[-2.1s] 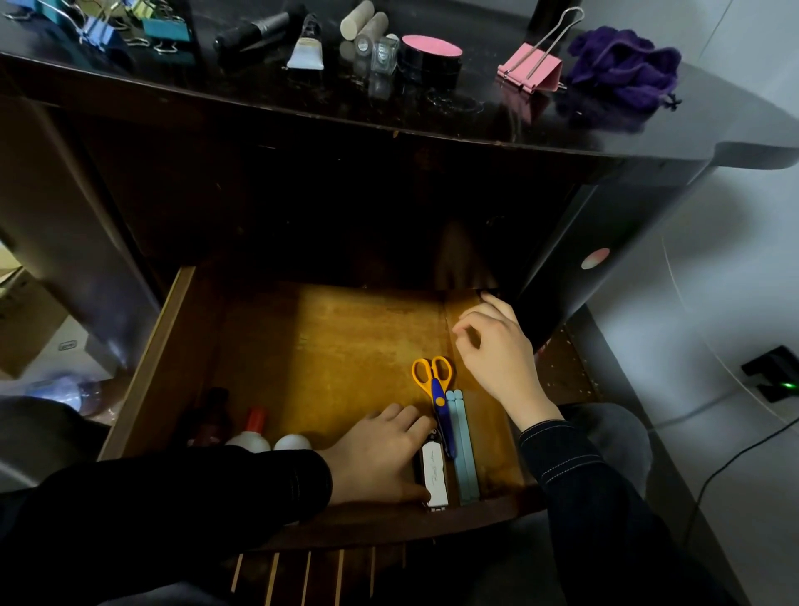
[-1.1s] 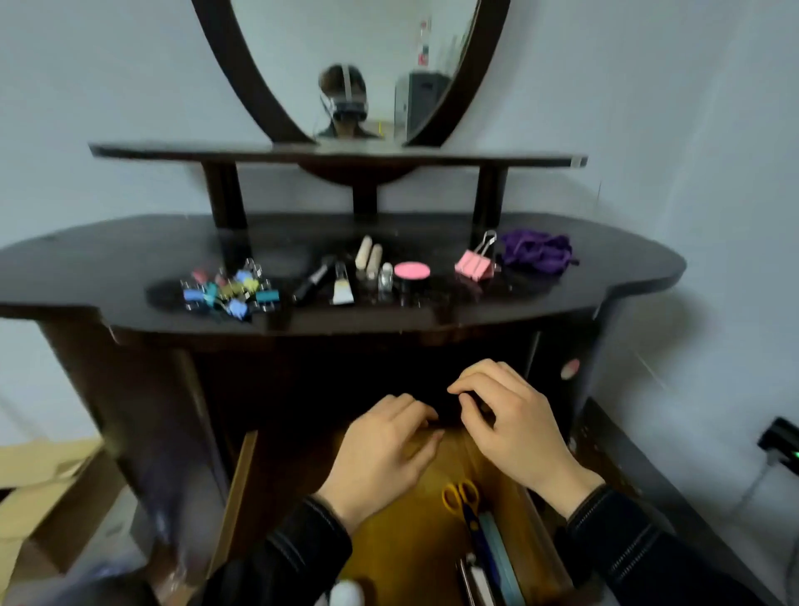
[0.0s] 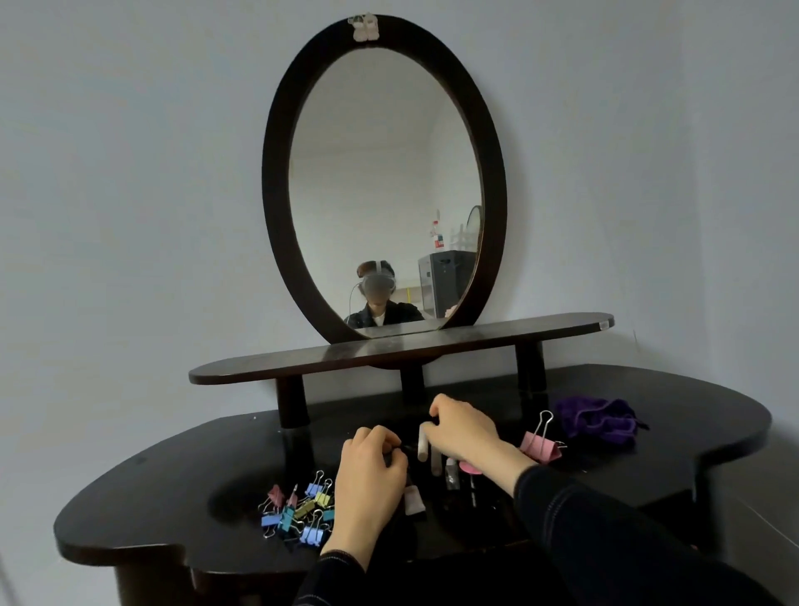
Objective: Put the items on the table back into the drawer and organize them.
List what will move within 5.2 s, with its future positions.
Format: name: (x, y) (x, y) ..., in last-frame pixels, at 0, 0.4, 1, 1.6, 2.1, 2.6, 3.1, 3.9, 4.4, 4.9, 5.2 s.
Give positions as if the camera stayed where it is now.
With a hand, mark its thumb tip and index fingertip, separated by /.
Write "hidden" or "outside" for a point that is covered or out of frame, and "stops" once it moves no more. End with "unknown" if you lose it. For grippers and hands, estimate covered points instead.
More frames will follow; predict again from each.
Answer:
slim beige cosmetic tube: (423, 444) (459, 469) (568, 547) outside outside outside outside outside outside stops
slim beige cosmetic tube: (436, 460) (452, 463) (491, 470) outside outside outside outside outside outside outside outside
left hand: (397, 448)/(403, 440) (391, 445)/(402, 438) (467, 490)/(459, 488) outside outside outside outside outside outside outside outside
right hand: (424, 422)/(431, 410) (408, 439)/(417, 412) (470, 474)/(460, 456) outside outside outside outside outside outside outside outside

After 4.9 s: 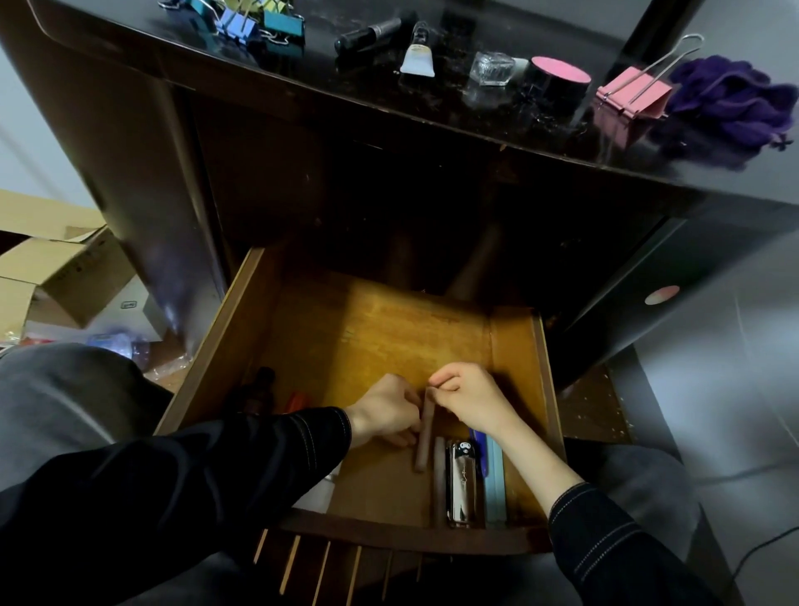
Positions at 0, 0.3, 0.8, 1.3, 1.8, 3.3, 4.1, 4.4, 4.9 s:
slim beige cosmetic tube: (424, 431) (426, 448) (428, 482) stops
black and silver makeup brush: (375, 34) (375, 34) (375, 34) (375, 34) (375, 34) (509, 36) (394, 383) (426, 348) (421, 387)
small squeeze tube with black cap: (418, 52) (418, 52) (418, 52) (418, 52) (418, 52) outside (416, 354) (373, 351) (380, 355)
left hand: (415, 422)/(424, 417) (417, 428)/(424, 426) (419, 453)/(418, 459) (417, 454)/(415, 460) (427, 352)/(430, 367) (491, 27)/outside (423, 334)/(416, 376) (384, 325)/(383, 354) (387, 348)/(387, 355)
right hand: (426, 389)/(425, 385) (423, 401)/(428, 406) (428, 440)/(430, 438) (431, 441)/(431, 440) (485, 342)/(483, 349) (569, 7)/(546, 1) (417, 371)/(412, 361) (455, 340)/(449, 327) (431, 365)/(438, 347)

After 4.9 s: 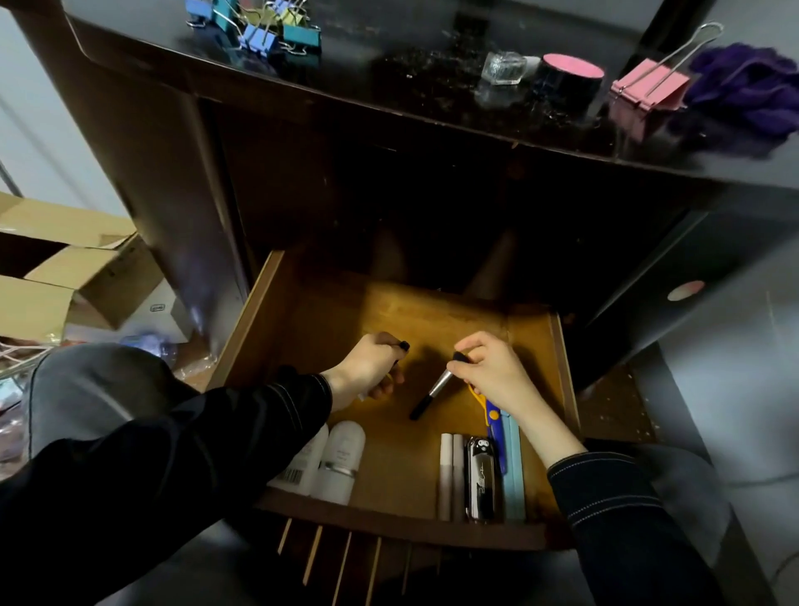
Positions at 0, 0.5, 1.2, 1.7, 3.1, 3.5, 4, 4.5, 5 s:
black and silver makeup brush: (438, 385) (432, 414) (434, 457) (433, 472) stops
small squeeze tube with black cap: (397, 354) (398, 355) (400, 350) (400, 350) (390, 382) (402, 416) (410, 441) (415, 473) (419, 486)
left hand: (404, 347)/(403, 353) (404, 352)/(403, 360) (403, 350)/(403, 358) (403, 349)/(403, 357) (405, 355)/(406, 361) (411, 386)/(407, 380) (410, 408)/(420, 396) (420, 450)/(422, 424) (420, 462)/(422, 437)
right hand: (447, 363)/(454, 346) (432, 386)/(432, 371) (430, 424)/(428, 410) (429, 439)/(427, 427) (424, 428)/(422, 422) (425, 425)/(425, 421) (434, 434)/(432, 423) (439, 434)/(435, 426) (440, 432)/(439, 427)

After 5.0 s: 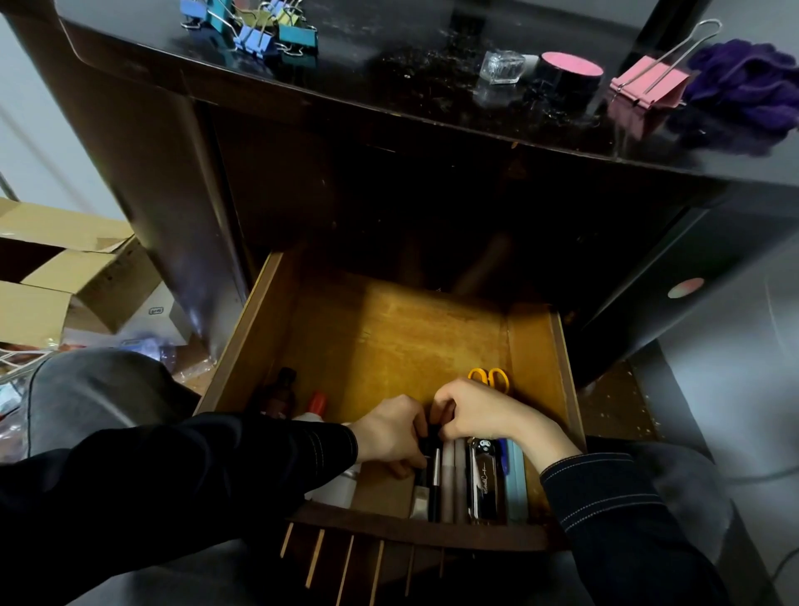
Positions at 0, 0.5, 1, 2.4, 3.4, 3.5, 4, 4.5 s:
bunch of small colorful binder clips: (250, 25) (250, 25) (250, 25) (250, 25) (315, 19) (351, 26) (414, 43) (406, 36)
left hand: (422, 463)/(424, 438) (422, 463)/(424, 437) (384, 449)/(385, 442) (431, 333)/(420, 326) (362, 40)/outside (386, 47)/outside (450, 49)/(412, 0) (429, 28)/(398, 9)
right hand: (442, 433)/(441, 427) (442, 432)/(439, 426) (430, 429)/(427, 420) (469, 333)/(459, 328) (471, 80)/(464, 82) (472, 77)/(463, 70) (498, 64)/(484, 35) (491, 66)/(481, 45)

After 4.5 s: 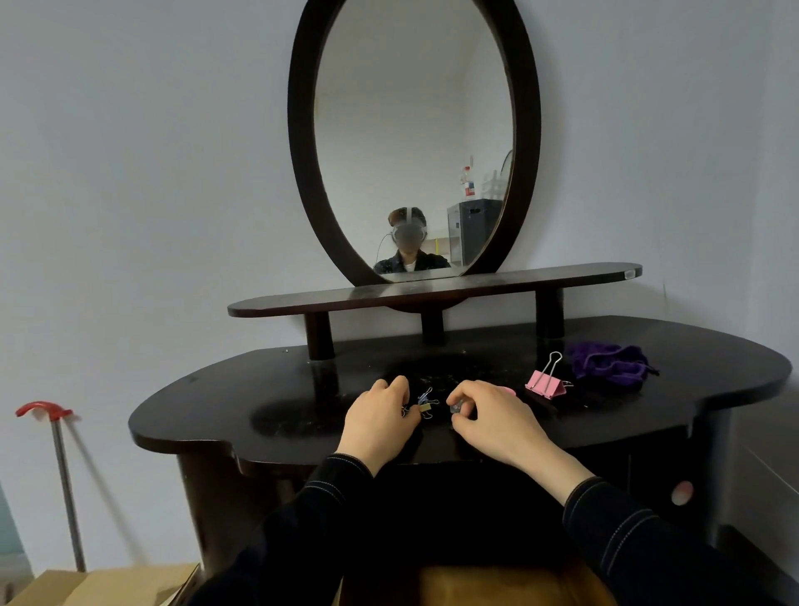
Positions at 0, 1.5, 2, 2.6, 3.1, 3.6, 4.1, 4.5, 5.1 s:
bunch of small colorful binder clips: (407, 407) (439, 540) outside outside outside outside outside outside outside
left hand: (418, 401)/(401, 400) (447, 488)/(462, 512) outside outside outside outside outside outside outside
right hand: (455, 413)/(446, 404) (447, 518)/(452, 520) outside outside outside outside outside outside outside

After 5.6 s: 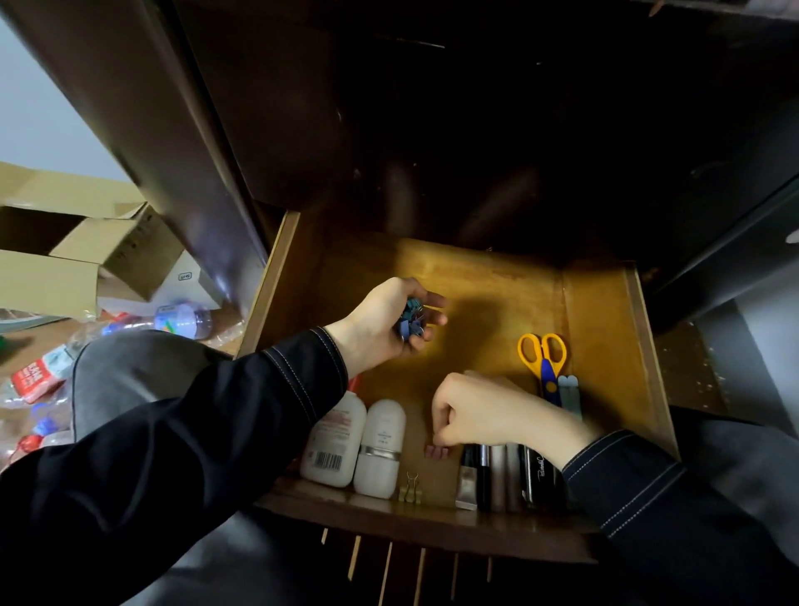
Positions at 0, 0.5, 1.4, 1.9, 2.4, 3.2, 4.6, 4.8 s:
bunch of small colorful binder clips: (411, 319) (413, 319) (413, 318) (413, 318) (413, 319) (426, 349) (413, 328) (411, 329)
small pink binder clip: (436, 450) (435, 495) stops
left hand: (426, 301)/(445, 309) (426, 303)/(445, 310) (427, 302)/(446, 309) (425, 301)/(444, 308) (424, 296)/(444, 310) (448, 276)/(469, 336) (425, 296)/(439, 312) (426, 297)/(440, 313)
right hand: (432, 439)/(442, 439) (442, 468)/(460, 470) (415, 467)/(424, 471) (428, 453)/(434, 462) (430, 442)/(442, 458) (446, 325)/(446, 315) (425, 460)/(418, 462) (425, 460)/(416, 463)

